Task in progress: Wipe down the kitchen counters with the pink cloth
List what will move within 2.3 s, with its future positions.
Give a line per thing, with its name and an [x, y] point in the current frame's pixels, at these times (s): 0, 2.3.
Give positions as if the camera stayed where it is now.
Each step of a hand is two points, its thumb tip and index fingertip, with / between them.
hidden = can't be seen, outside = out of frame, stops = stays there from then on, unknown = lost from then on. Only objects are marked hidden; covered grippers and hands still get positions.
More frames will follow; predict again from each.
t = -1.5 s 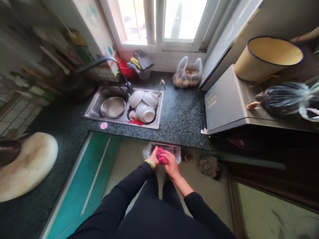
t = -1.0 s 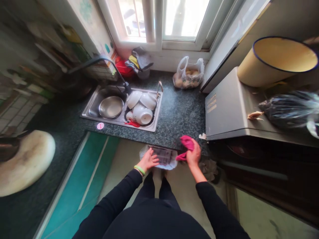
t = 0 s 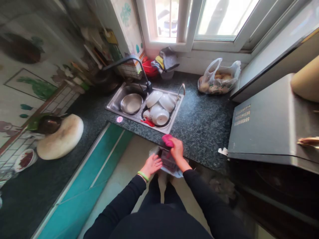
pink cloth: [168, 141] [127, 103]
left hand: [154, 154]/[158, 156] [111, 106]/[114, 105]
right hand: [176, 147]/[171, 141] [128, 101]/[129, 98]

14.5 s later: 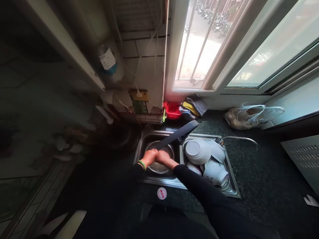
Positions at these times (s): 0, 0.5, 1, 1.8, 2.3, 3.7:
pink cloth: hidden hidden hidden [156, 161] [156, 159] [149, 163]

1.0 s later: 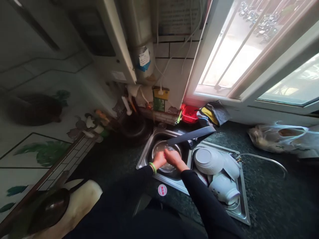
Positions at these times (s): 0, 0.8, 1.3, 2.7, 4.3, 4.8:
pink cloth: hidden [163, 157] [164, 154] [157, 155] [163, 153] [231, 238]
right hand: [165, 154]/[166, 153] [168, 156]/[166, 154] [171, 152]/[168, 153] [179, 151]/[182, 147] [186, 168]/[184, 166] outside/[228, 234]

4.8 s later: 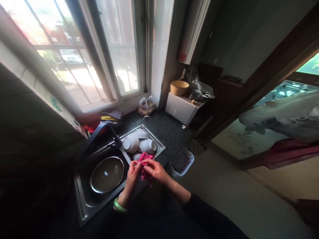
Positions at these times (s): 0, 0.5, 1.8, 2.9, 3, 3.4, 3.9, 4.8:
pink cloth: [145, 164] [191, 145] [172, 136] [138, 124] [135, 129] [117, 140] [129, 133] [146, 123]
left hand: [140, 162]/[138, 164] [196, 153]/[195, 149] [170, 151]/[167, 143] [163, 138]/[157, 133] [164, 139]/[157, 133] [164, 139]/[157, 133] [163, 139]/[156, 132] [161, 138]/[156, 131]
right hand: [144, 167]/[143, 164] [194, 138]/[186, 142] [171, 138]/[167, 133] [139, 126]/[134, 126] [135, 131]/[130, 132] [119, 141]/[112, 143] unknown

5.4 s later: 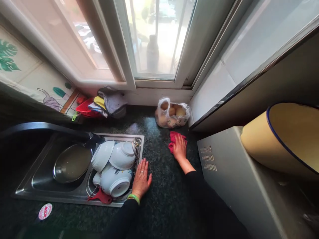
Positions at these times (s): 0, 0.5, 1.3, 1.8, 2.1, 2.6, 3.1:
pink cloth: [176, 141] [181, 136] [187, 141] [176, 177] [166, 148] [190, 145] [193, 181]
right hand: [172, 141]/[173, 133] [178, 136]/[181, 130] [179, 139]/[189, 137] [172, 176]/[173, 164] [160, 155]/[163, 145] [185, 149]/[191, 143] [183, 182]/[192, 174]

